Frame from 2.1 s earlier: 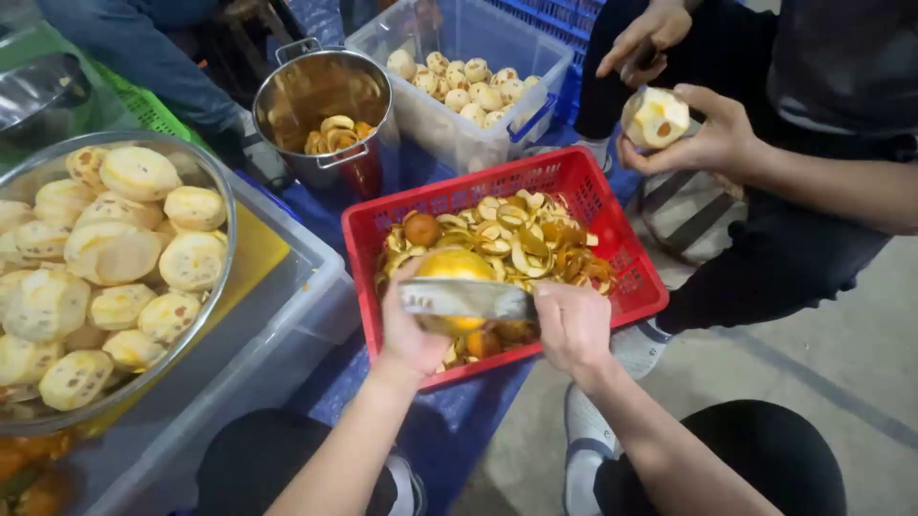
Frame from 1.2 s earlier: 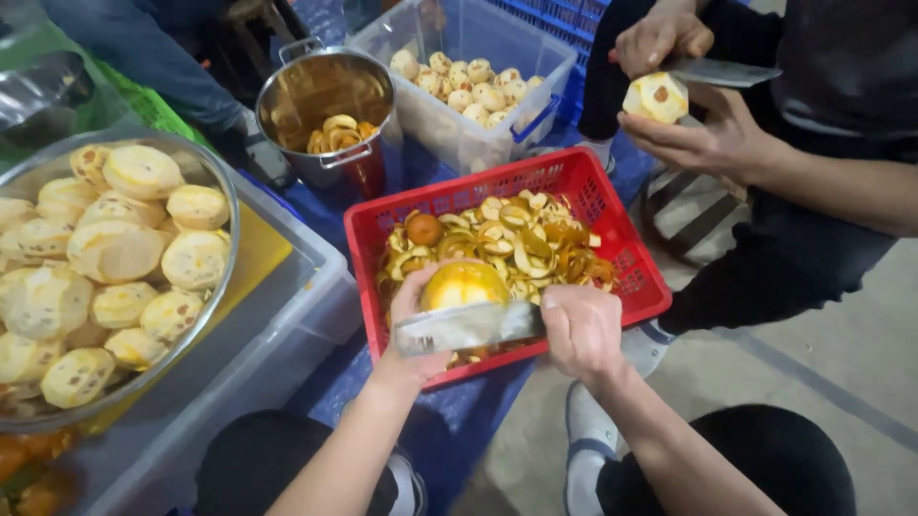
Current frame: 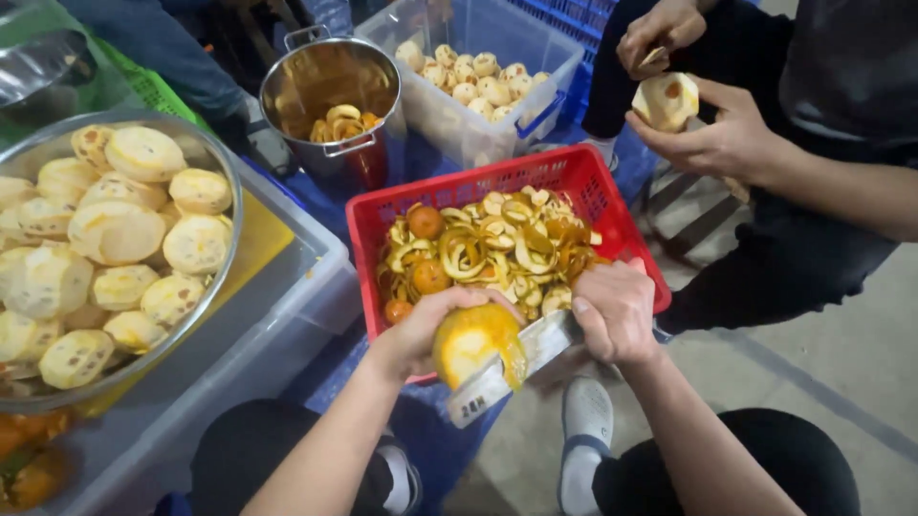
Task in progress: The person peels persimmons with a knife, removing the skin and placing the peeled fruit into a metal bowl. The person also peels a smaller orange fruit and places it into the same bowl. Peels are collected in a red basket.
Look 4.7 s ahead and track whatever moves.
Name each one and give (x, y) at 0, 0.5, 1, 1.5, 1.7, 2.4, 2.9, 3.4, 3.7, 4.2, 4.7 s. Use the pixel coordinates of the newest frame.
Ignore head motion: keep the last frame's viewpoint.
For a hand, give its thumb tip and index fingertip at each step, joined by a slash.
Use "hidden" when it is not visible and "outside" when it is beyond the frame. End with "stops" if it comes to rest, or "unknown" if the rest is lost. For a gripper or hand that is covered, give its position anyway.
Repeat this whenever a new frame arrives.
large orange fruit, partly peeled: (476, 345) (474, 356) (475, 376) (477, 397) (485, 412) (483, 408) (466, 303) (471, 298) (472, 296) (476, 274) (472, 271)
knife with pink handle: (528, 355) (531, 359) (531, 372) (528, 392) (532, 407) (533, 407) (598, 285) (591, 242) (590, 244) (530, 227) (522, 272)
left hand: (489, 296)/(522, 308) (498, 308)/(521, 318) (509, 328)/(519, 337) (516, 354)/(518, 366) (528, 384)/(522, 388) (524, 371)/(521, 377) (460, 258)/(463, 251) (449, 263)/(475, 250) (443, 260)/(470, 253) (469, 278)/(446, 247) (511, 313)/(430, 237)
right hand: (575, 300)/(589, 322) (573, 305)/(595, 324) (572, 319)/(596, 335) (556, 337)/(581, 339) (551, 345)/(577, 349) (559, 345)/(577, 351) (633, 274)/(612, 320) (628, 257)/(592, 315) (628, 259)/(589, 315) (555, 287)/(524, 283) (534, 293)/(520, 258)

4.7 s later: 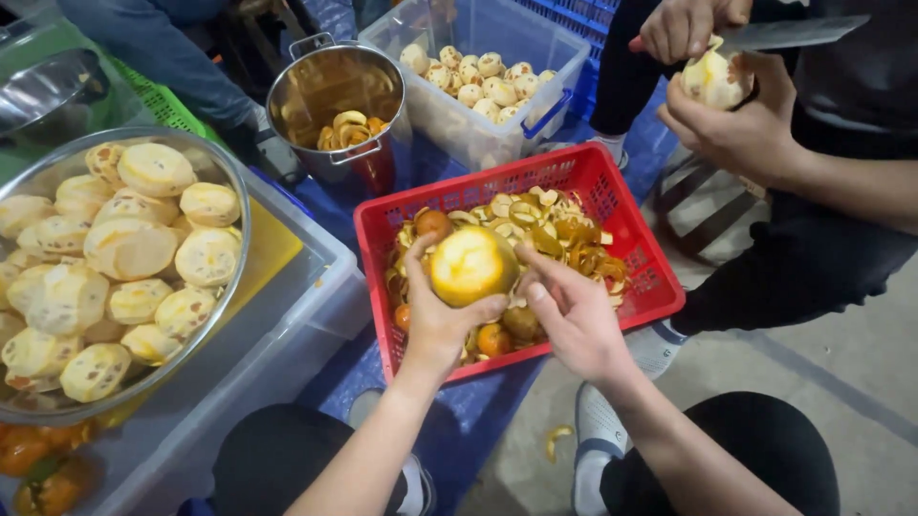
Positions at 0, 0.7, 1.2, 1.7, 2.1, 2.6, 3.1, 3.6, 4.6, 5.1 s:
large orange fruit, partly peeled: (472, 267) (459, 259) (460, 258) (467, 266) (460, 266) (467, 280) (472, 291) (476, 268) (475, 279) (483, 273)
knife with pink handle: (522, 267) (475, 257) (476, 261) (478, 262) (482, 269) (470, 268) (470, 272) (478, 243) (473, 253) (481, 234)
left hand: (510, 308)/(430, 234) (509, 293)/(432, 232) (503, 295)/(429, 230) (512, 306)/(446, 240) (506, 309)/(440, 230) (501, 339)/(459, 239) (492, 362)/(473, 246) (514, 313)/(453, 238) (511, 328)/(461, 246) (511, 321)/(461, 228)
right hand: (534, 288)/(520, 252) (521, 304)/(508, 249) (520, 307)/(509, 248) (519, 308)/(516, 244) (528, 310)/(516, 249) (526, 308)/(511, 245) (532, 311)/(508, 251) (523, 293)/(505, 239) (529, 303)/(507, 248) (544, 296)/(522, 239)

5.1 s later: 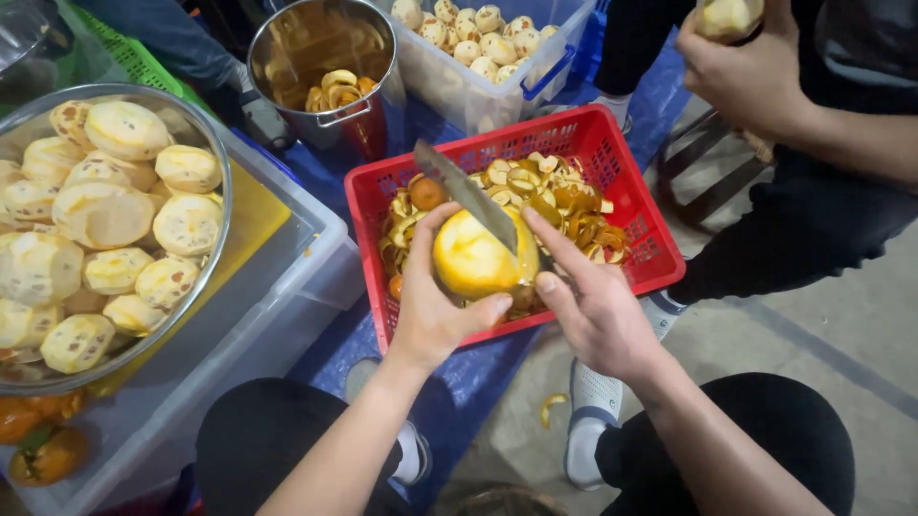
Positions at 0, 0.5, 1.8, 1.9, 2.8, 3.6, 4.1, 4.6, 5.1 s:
large orange fruit, partly peeled: (482, 252) (487, 247) (466, 253) (449, 244) (460, 254) (441, 240) (407, 234) (382, 235) (124, 309)
knife with pink handle: (480, 209) (424, 151) (470, 223) (486, 232) (474, 213) (467, 217) (525, 196) (466, 288) (426, 298)
curved strip of peel: (549, 406) (549, 406) (549, 406) (549, 406) (549, 406) (549, 406) (549, 406) (549, 406) (500, 418)
left hand: (512, 305)/(459, 203) (506, 324)/(465, 192) (503, 303)/(453, 200) (476, 300)/(435, 196) (487, 309)/(441, 205) (469, 289)/(414, 198) (434, 238)/(389, 227) (415, 268)/(369, 210) (156, 355)/(111, 273)
right hand: (548, 277)/(525, 215) (570, 287)/(565, 203) (521, 310)/(526, 228) (523, 307)/(522, 238) (542, 273)/(508, 221) (524, 284)/(509, 222) (536, 232)/(538, 213) (511, 305)/(511, 258) (506, 409)/(498, 400)

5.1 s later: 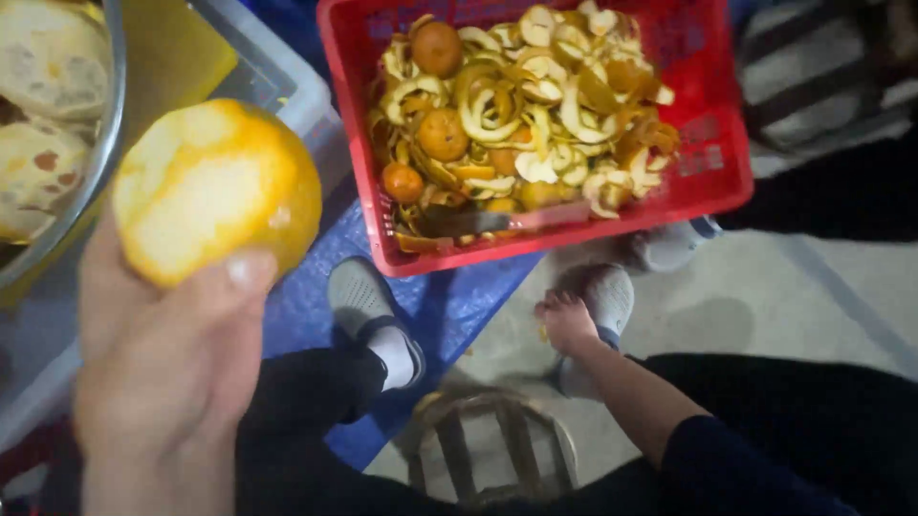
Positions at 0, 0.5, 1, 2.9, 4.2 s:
large orange fruit, partly peeled: (215, 195) (238, 257) (346, 260) (396, 260) outside
knife with pink handle: (502, 221) (502, 221) (502, 221) (502, 221) (451, 250)
left hand: (263, 260)/(191, 143) (328, 330)/(191, 159) (398, 304)/(313, 212) (446, 298)/(363, 213) outside
right hand: (549, 322)/(542, 312) (461, 384)/(454, 387) (479, 420)/(472, 416) (477, 489)/(480, 486) (516, 242)/(531, 225)

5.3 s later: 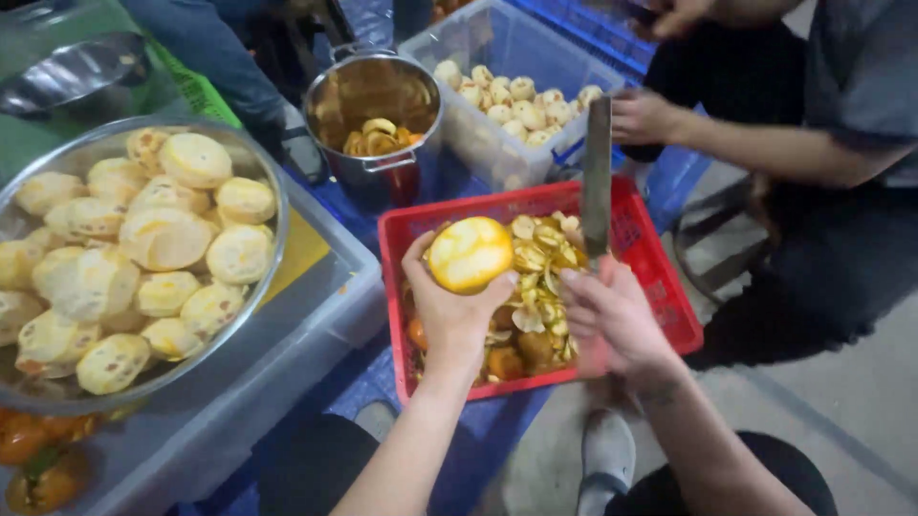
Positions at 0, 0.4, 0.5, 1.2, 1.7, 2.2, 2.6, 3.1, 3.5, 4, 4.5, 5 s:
large orange fruit, partly peeled: (470, 255) (481, 257) (483, 256) (480, 254) (485, 254) (481, 248) (483, 257) (480, 256) (393, 238) (386, 238) (409, 235) (460, 270)
knife with pink handle: (597, 215) (587, 187) (593, 183) (569, 184) (575, 181) (559, 194) (553, 197) (547, 215) (603, 221) (626, 226) (569, 244) (498, 285)
left hand: (523, 268)/(430, 224) (534, 275)/(440, 224) (535, 276)/(441, 223) (541, 286)/(426, 219) (539, 293)/(426, 216) (531, 299)/(411, 199) (527, 321)/(411, 199) (522, 321)/(405, 202) (423, 261)/(353, 219) (410, 248)/(350, 222) (440, 261)/(373, 219) (504, 305)/(430, 239)
right hand: (555, 272)/(580, 270) (516, 303)/(523, 232) (516, 302)/(526, 242) (523, 304)/(527, 225) (534, 305)/(540, 238) (549, 293)/(574, 311) (543, 301)/(538, 248) (540, 308)/(537, 255) (554, 299)/(519, 343) (580, 279)/(553, 309) (558, 294)/(541, 303) (525, 319)/(516, 252)

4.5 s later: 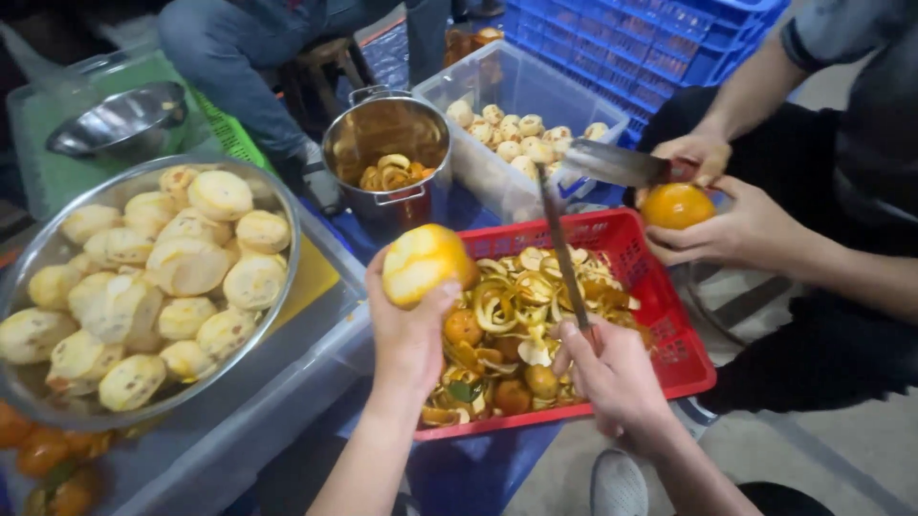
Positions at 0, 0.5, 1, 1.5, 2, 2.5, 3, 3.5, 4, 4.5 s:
large orange fruit, partly peeled: (427, 265) (473, 298) (411, 299) (417, 301) (452, 302) (456, 307) (451, 311) (460, 327) (480, 342) (462, 321)
knife with pink handle: (565, 272) (492, 298) (572, 273) (583, 266) (493, 313) (470, 306) (485, 318) (480, 302) (486, 298) (492, 334)
left hand: (455, 290)/(396, 250) (513, 332)/(447, 269) (460, 313)/(389, 281) (465, 316)/(394, 280) (495, 339)/(425, 270) (489, 343)/(429, 289) (500, 349)/(429, 287) (496, 388)/(453, 293) (496, 414)/(476, 297) (497, 380)/(463, 280)
right hand: (567, 326)/(551, 334) (535, 348)/(527, 284) (592, 303)/(540, 294) (597, 300)/(542, 291) (531, 355)/(515, 301) (507, 358)/(513, 292) (525, 361)/(515, 296) (535, 355)/(510, 299) (545, 351)/(517, 300) (540, 375)/(528, 304)

